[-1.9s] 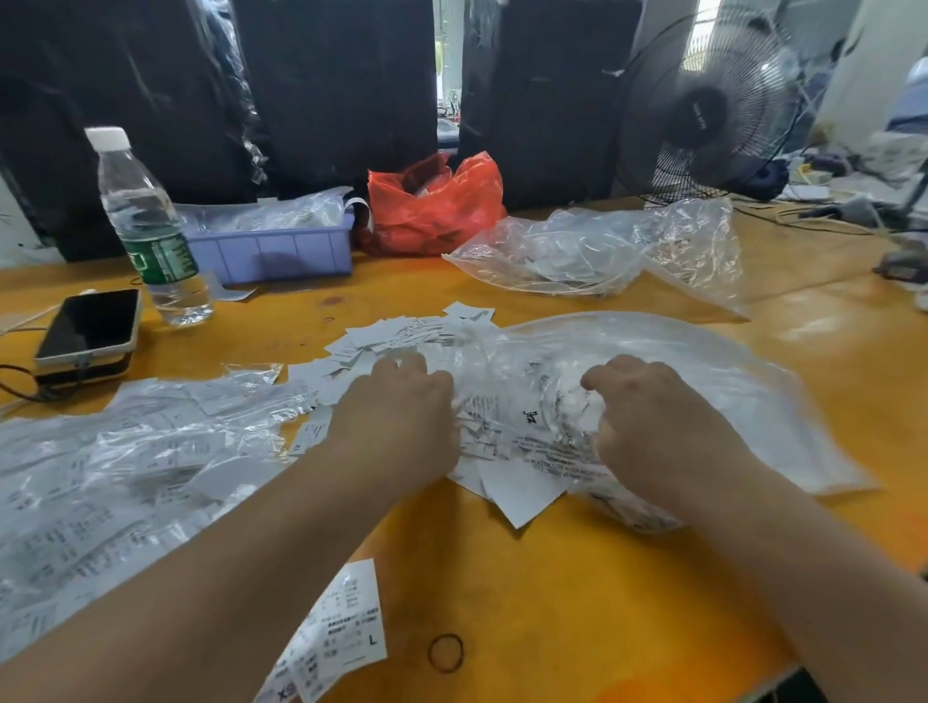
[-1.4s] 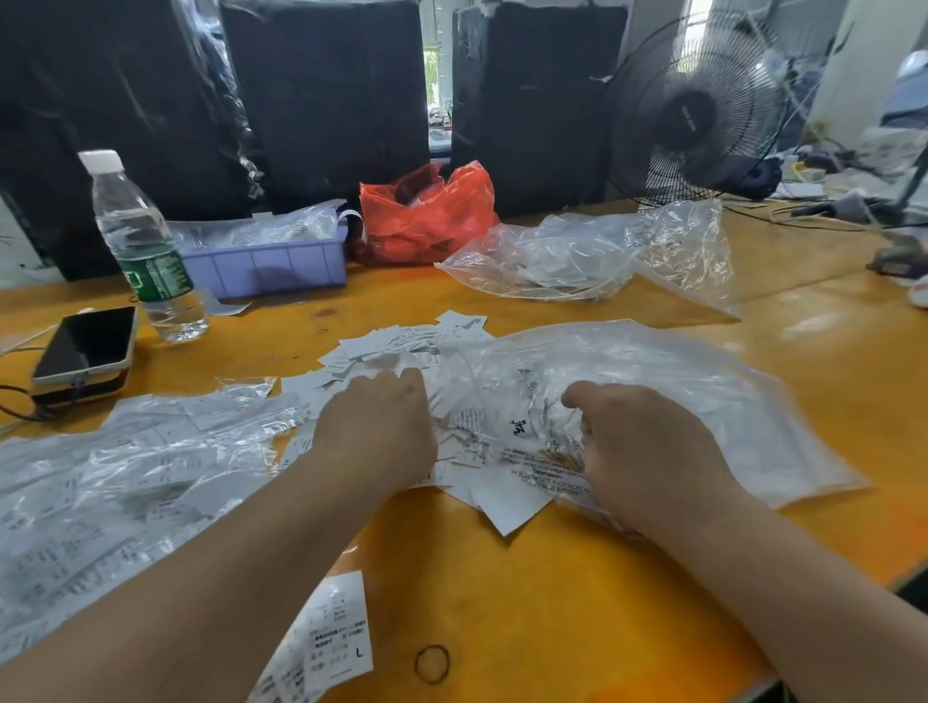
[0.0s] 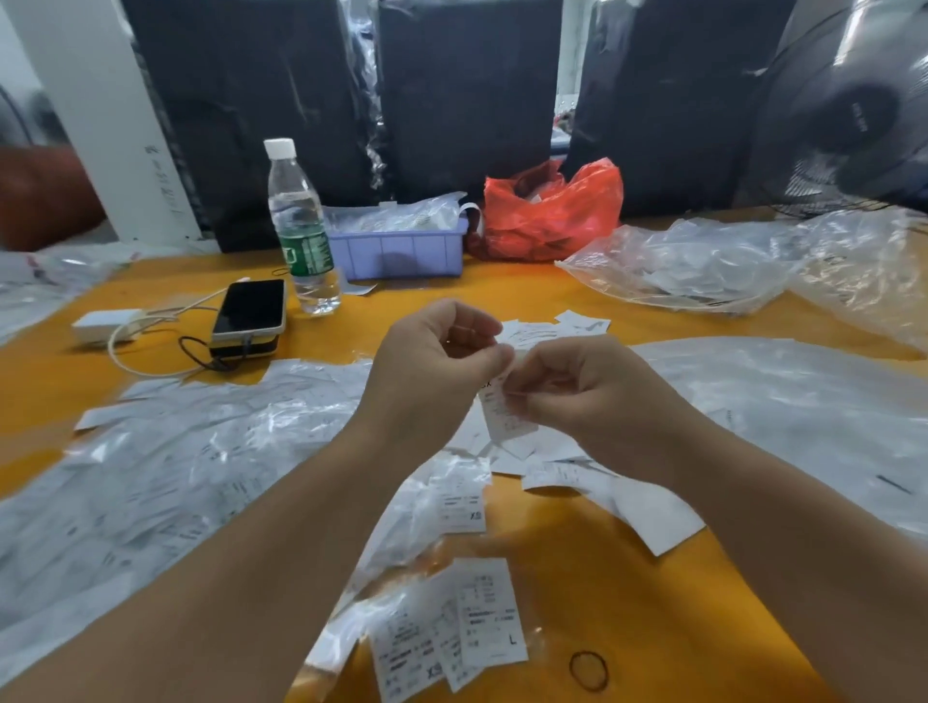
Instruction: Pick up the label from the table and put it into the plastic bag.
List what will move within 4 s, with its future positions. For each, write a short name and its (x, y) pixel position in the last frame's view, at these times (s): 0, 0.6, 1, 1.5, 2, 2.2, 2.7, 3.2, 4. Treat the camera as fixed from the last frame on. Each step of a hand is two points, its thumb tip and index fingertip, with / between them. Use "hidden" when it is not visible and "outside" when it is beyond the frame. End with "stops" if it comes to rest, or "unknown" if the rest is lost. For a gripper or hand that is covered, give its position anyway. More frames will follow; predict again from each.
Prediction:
white XS size label: (506, 410) (417, 434) (412, 432) (420, 443) (420, 448) (422, 434) (421, 446) (420, 423) (430, 422)
small clear plastic sleeve: (508, 403) (420, 442) (416, 442) (422, 450) (419, 455) (422, 448) (416, 468) (409, 453) (391, 439)
left hand: (512, 348)/(503, 334) (411, 426)/(413, 426) (392, 418)/(404, 426) (404, 432)/(418, 432) (397, 426)/(420, 417) (417, 431)/(426, 419) (394, 430)/(424, 439) (386, 420)/(415, 426) (387, 397)/(393, 421)
right hand: (507, 400)/(499, 396) (399, 441)/(405, 376) (403, 513)/(408, 466) (418, 454)/(428, 474) (422, 466)/(425, 483) (414, 452)/(433, 477) (425, 469)/(422, 476) (418, 452)/(438, 461) (392, 460)/(462, 460)

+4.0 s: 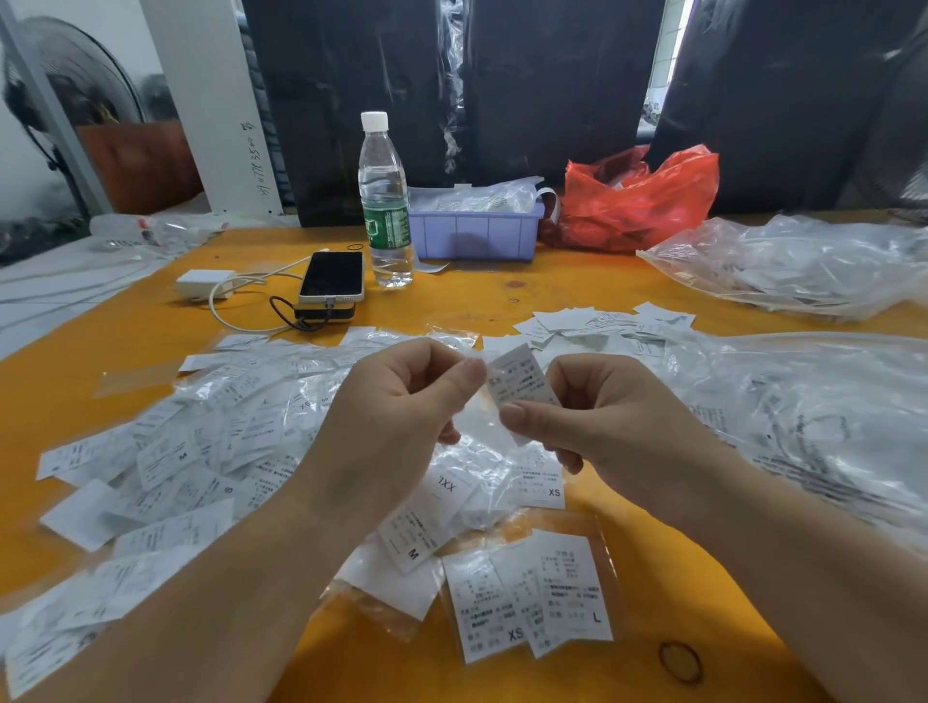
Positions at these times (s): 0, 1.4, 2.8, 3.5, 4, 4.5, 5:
white XS size label: (523, 388) (557, 381) (544, 378) (505, 376) (499, 375) (490, 386) (505, 370)
small clear plastic sleeve: (483, 401) (467, 366) (484, 367) (490, 376) (499, 378) (501, 387) (516, 372)
left hand: (481, 360)/(484, 385) (499, 378)/(503, 384) (506, 374)/(521, 391) (500, 381)/(517, 377) (526, 388)/(534, 366) (537, 412)/(537, 384) (498, 383)/(511, 385)
right hand: (489, 420)/(549, 432) (517, 388)/(519, 391) (511, 396)/(510, 372) (521, 380)/(530, 407) (524, 387)/(519, 408) (514, 384)/(540, 403) (525, 364)/(560, 391)

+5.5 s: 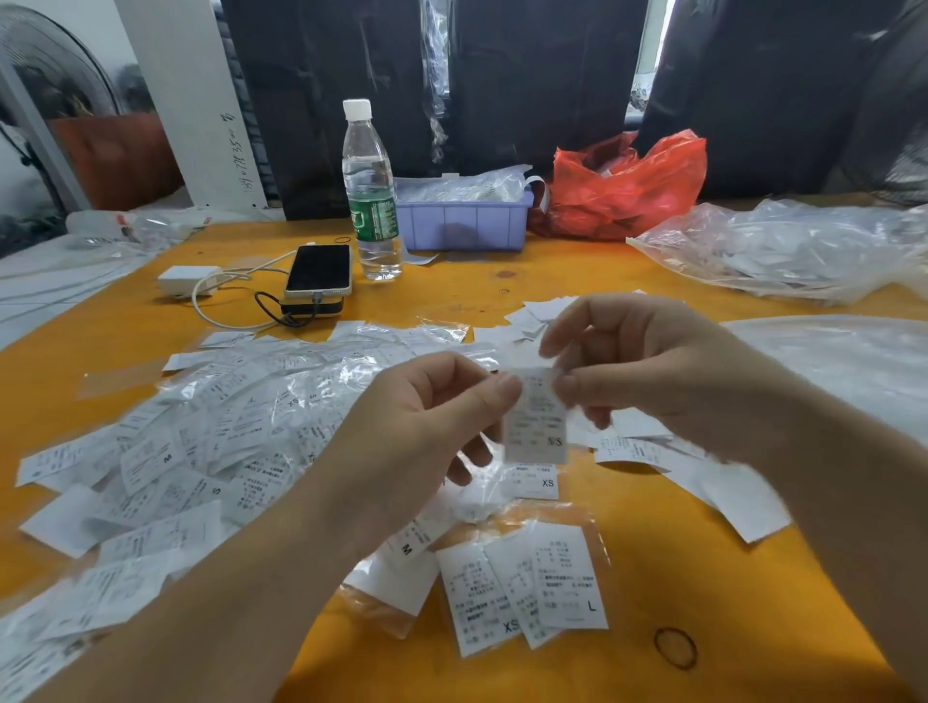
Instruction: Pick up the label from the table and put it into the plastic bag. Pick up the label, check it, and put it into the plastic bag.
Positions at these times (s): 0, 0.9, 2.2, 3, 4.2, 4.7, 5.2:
white XS size label: (535, 416) (565, 553) stops
small clear plastic sleeve: (534, 407) (567, 544) stops
white L size label: hidden hidden hidden (676, 380) (477, 324) (476, 320) (447, 313)
small clear plastic sleeve: hidden hidden hidden hidden (480, 382) (501, 371) (485, 367)
left hand: (517, 384)/(516, 411) (546, 463)/(545, 442) (661, 412)/(642, 396) (634, 344)/(647, 377) (467, 370)/(479, 360) (480, 376)/(473, 359) (452, 367)/(445, 351)
right hand: (551, 395)/(545, 364) (570, 540)/(587, 491) (800, 437)/(823, 405) (766, 426)/(737, 353) (506, 399)/(532, 325) (496, 395)/(492, 396) (517, 380)/(506, 360)

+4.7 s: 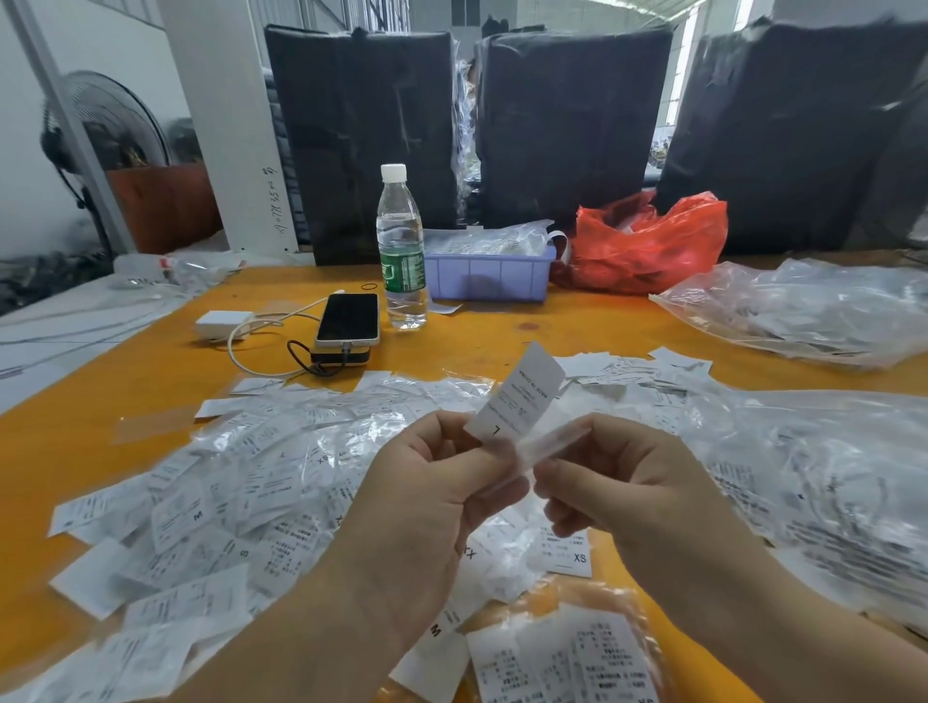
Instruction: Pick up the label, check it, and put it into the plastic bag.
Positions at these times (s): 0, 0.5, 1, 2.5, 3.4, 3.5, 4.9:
white L size label: (516, 397) (485, 386) (477, 389) (532, 413) (524, 418) (510, 411) (547, 402)
small clear plastic sleeve: (539, 448) (522, 442) (592, 427) (529, 481) (535, 449) (530, 453) (542, 459)
left hand: (519, 454)/(512, 436) (490, 441)/(482, 423) (486, 442)/(479, 426) (535, 465)/(532, 456) (494, 434)/(505, 432) (473, 416)/(483, 415) (529, 390)/(532, 401)
right hand: (533, 470)/(529, 472) (553, 455)/(543, 436) (612, 451)/(656, 420) (538, 479)/(554, 486) (557, 458)/(587, 479) (557, 461)/(581, 472) (507, 489)/(552, 485)

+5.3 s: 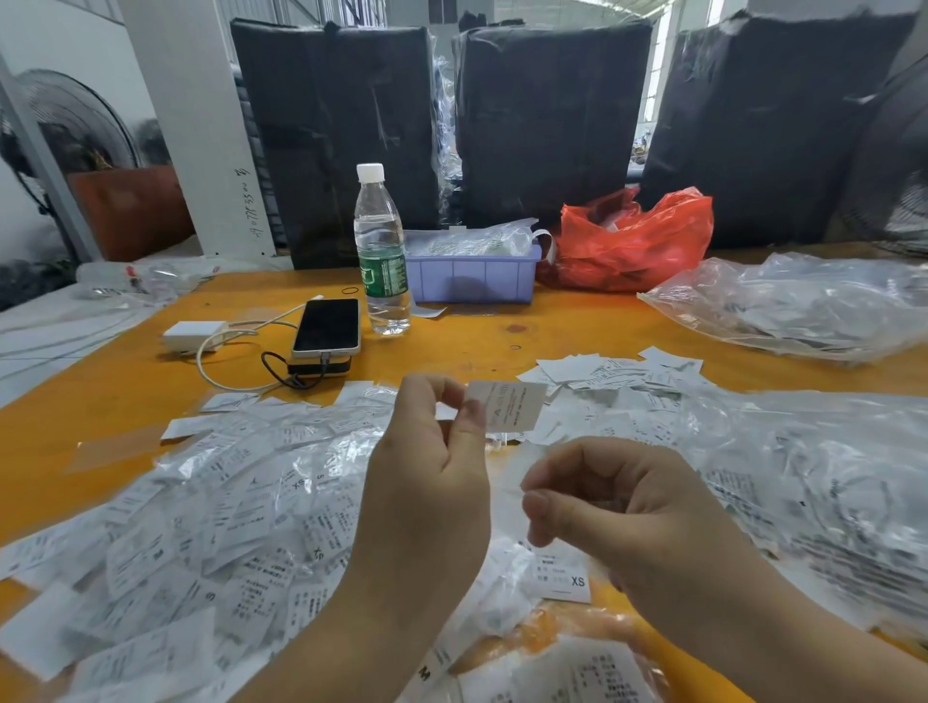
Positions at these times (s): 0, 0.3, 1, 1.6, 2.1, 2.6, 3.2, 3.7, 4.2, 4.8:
white L size label: (505, 406) (518, 409) (604, 415) (573, 472) (603, 429) (635, 414) (621, 431) (624, 431) (627, 425) (606, 442)
small clear plastic sleeve: (513, 481) (526, 476) (552, 478) (546, 441) (562, 453) (571, 454) (570, 479) (575, 485) (572, 476) (569, 480)
left hand: (477, 386)/(486, 402) (487, 393)/(500, 408) (487, 386)/(500, 403) (528, 409)/(538, 452) (530, 448)/(546, 475) (545, 453)/(555, 479) (555, 469)/(557, 492) (554, 463)/(568, 483) (547, 460)/(563, 473) (580, 495)/(579, 491)
right hand: (515, 508)/(520, 506) (516, 505)/(554, 531) (602, 428)/(575, 424) (553, 497)/(551, 491) (593, 429)/(575, 427) (612, 406)/(613, 400) (595, 435)/(600, 420) (599, 427)/(605, 417) (603, 419)/(606, 409) (582, 441)/(575, 416)

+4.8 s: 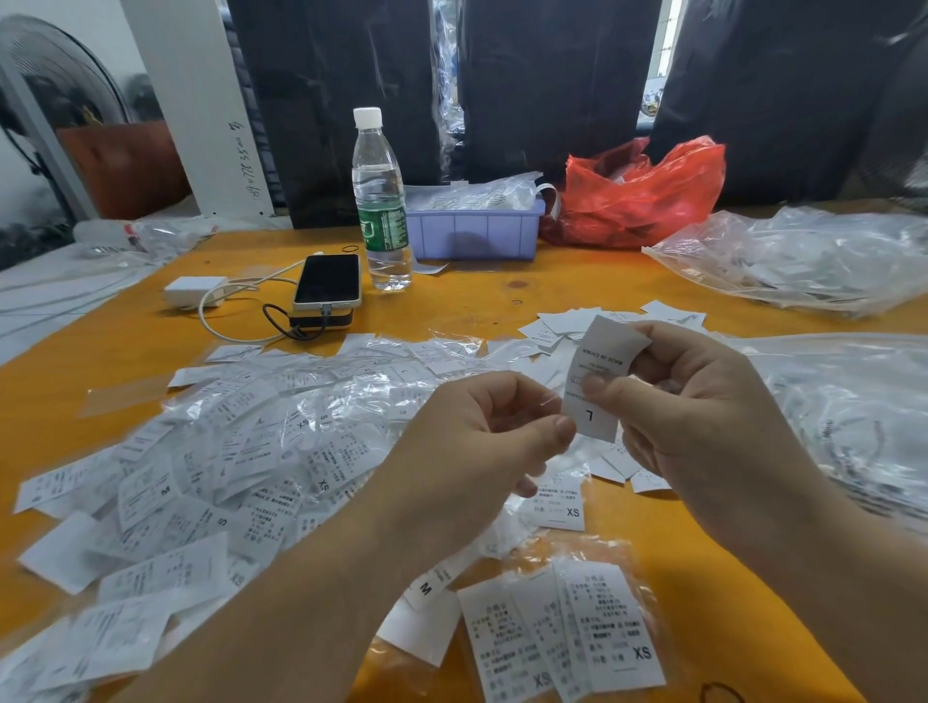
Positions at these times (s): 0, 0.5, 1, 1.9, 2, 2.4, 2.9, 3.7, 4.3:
white L size label: (603, 377) (624, 340) (611, 348) (598, 362) (597, 361) (622, 331) (610, 344) (604, 346) (605, 335)
small clear plastic sleeve: (566, 413) (531, 384) (561, 412) (567, 417) (567, 417) (565, 412) (566, 416) (559, 420) (555, 414)
left hand: (576, 426)/(575, 423) (563, 402)/(555, 413) (548, 393)/(555, 417) (568, 399)/(559, 427) (567, 397)/(560, 426) (553, 388)/(559, 421) (564, 393)/(556, 421) (575, 423)/(556, 413) (548, 408)/(555, 394)
right hand: (579, 377)/(573, 352) (600, 373)/(578, 339) (595, 386)/(563, 354) (580, 392)/(552, 366) (581, 395)/(550, 371) (590, 373)/(571, 365) (575, 371)/(561, 370) (577, 389)/(553, 380) (579, 385)/(554, 373)

